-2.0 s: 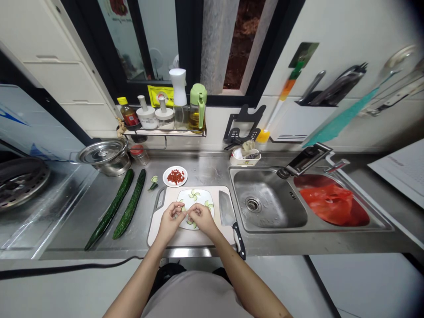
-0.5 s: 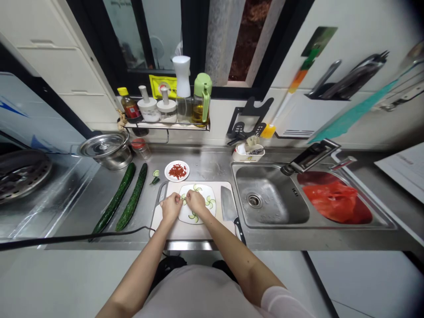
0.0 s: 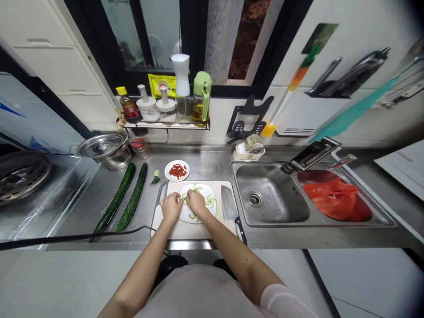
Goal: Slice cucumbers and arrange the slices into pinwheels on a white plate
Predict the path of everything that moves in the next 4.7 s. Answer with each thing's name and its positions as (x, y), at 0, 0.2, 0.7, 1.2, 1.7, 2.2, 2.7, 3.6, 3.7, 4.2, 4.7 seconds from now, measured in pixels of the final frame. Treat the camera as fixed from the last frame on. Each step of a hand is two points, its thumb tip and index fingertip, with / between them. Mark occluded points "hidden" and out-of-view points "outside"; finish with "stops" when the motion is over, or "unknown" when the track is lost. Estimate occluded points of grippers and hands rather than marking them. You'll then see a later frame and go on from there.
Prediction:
left hand: (181, 199)/(180, 197) (182, 198)/(181, 196) (183, 197)/(184, 197) (184, 198)/(182, 197) (184, 199)/(183, 196) (183, 199)/(183, 196) (183, 200)/(182, 196) (183, 197)/(183, 199) (183, 197)/(183, 199) (171, 198)/(169, 193) (179, 212)/(178, 210)
right hand: (188, 196)/(188, 196) (188, 196)/(188, 196) (188, 196)/(188, 196) (188, 196)/(188, 195) (188, 198)/(187, 196) (190, 198)/(189, 198) (190, 199)/(190, 201) (224, 206)/(219, 203) (223, 207)/(219, 205) (222, 204)/(219, 203) (195, 172)/(193, 173)

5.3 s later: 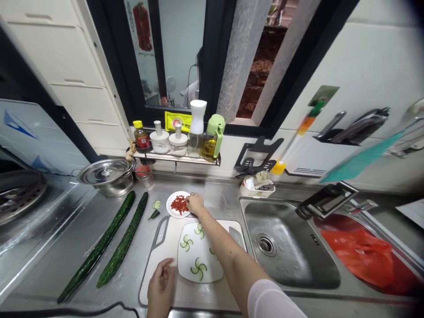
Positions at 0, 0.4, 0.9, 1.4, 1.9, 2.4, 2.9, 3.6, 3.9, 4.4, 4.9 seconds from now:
small red chili piece: hidden hidden hidden (188, 204) (202, 227) (201, 230) stops
left hand: (174, 266)/(171, 260) (173, 268)/(170, 262) (175, 267)/(171, 262) (172, 263)/(170, 258) (186, 233)/(184, 229) (194, 228)/(193, 225) (196, 228)/(194, 225) (196, 229)/(194, 226) (196, 228)/(194, 225) (194, 248)/(192, 245) (188, 253)/(187, 249)
right hand: (188, 201)/(186, 203) (189, 201)/(187, 203) (187, 206)/(185, 207) (189, 205)/(188, 206) (204, 226)/(203, 227) (201, 229)/(201, 229) (201, 230)/(200, 230) (202, 229)/(201, 230) (204, 227)/(203, 228) (199, 213)/(197, 214) (182, 209)/(180, 209)

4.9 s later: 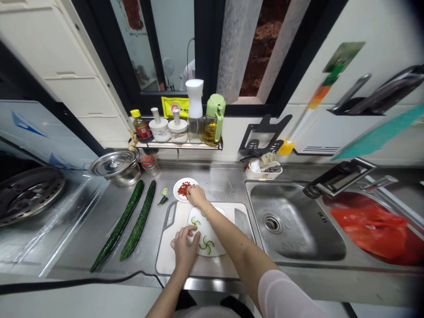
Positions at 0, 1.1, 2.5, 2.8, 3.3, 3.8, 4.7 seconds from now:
small red chili piece: hidden (205, 196) (222, 229) stops
left hand: (197, 232)/(195, 229) (201, 225)/(201, 222) (219, 228)/(218, 226) (220, 227)/(218, 226) (220, 227)/(218, 226) (220, 227)/(218, 226) (201, 231)/(201, 230)
right hand: (189, 194)/(188, 194) (206, 197)/(205, 197) (225, 229)/(223, 232) (225, 230)/(224, 230) (226, 229)/(225, 229) (225, 229)/(225, 229) (221, 208)/(220, 209)

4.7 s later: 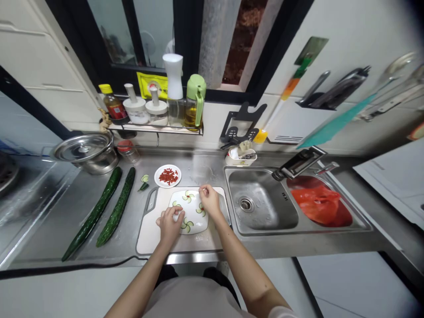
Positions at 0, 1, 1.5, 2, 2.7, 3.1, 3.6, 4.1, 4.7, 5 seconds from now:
small red chili piece: hidden (176, 172) (178, 174) (183, 195) (186, 222) stops
left hand: (182, 211)/(181, 210) (175, 213)/(175, 211) (175, 212)/(175, 211) (172, 213)/(172, 211) (176, 221)/(176, 218) (181, 221)/(180, 219) (183, 221)/(183, 221) (183, 222)/(183, 221) (177, 208)/(176, 206) (174, 209)/(174, 208)
right hand: (201, 189)/(200, 190) (178, 176)/(176, 176) (180, 175)/(179, 176) (185, 195)/(184, 196) (187, 220)/(186, 222) (188, 223)/(187, 224) (188, 223)/(188, 224) (188, 222)/(188, 224) (192, 219)/(190, 222) (192, 220)/(191, 223)

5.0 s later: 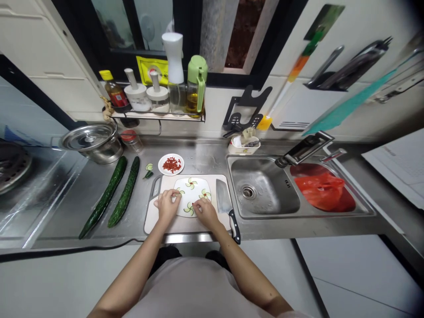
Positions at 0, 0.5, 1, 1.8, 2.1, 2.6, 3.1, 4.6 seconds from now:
left hand: (179, 195)/(179, 194) (187, 207)/(187, 206) (186, 206)/(186, 206) (187, 206)/(187, 206) (187, 207)/(187, 206) (188, 206)/(187, 206) (187, 203)/(187, 202) (170, 162)/(169, 163)
right hand: (196, 205)/(195, 207) (194, 203)/(194, 205) (193, 204)/(193, 206) (191, 208)/(191, 208) (193, 207)/(193, 208) (193, 206)/(193, 209) (195, 204)/(194, 208) (205, 200)/(203, 201)

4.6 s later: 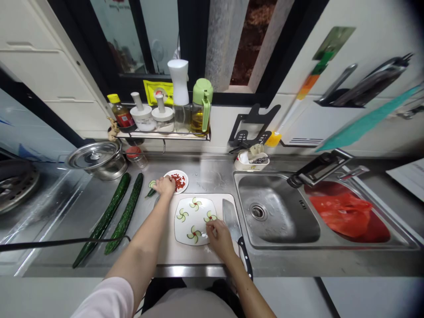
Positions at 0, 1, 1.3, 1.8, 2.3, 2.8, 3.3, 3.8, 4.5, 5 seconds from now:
left hand: (172, 179)/(172, 180) (182, 207)/(183, 208) (185, 217)/(186, 217) (180, 215)/(181, 214) (175, 213)/(174, 211) (179, 213)/(179, 212) (179, 213)/(179, 212) (179, 213)/(179, 211) (179, 212)/(179, 211) (168, 212)/(168, 209)
right hand: (209, 226)/(207, 228) (194, 214)/(191, 215) (188, 217)/(187, 218) (188, 213)/(187, 215) (184, 212)/(184, 215) (184, 212)/(184, 215) (184, 213)/(184, 214) (183, 213)/(183, 214) (184, 213)/(184, 214) (201, 208)/(198, 206)

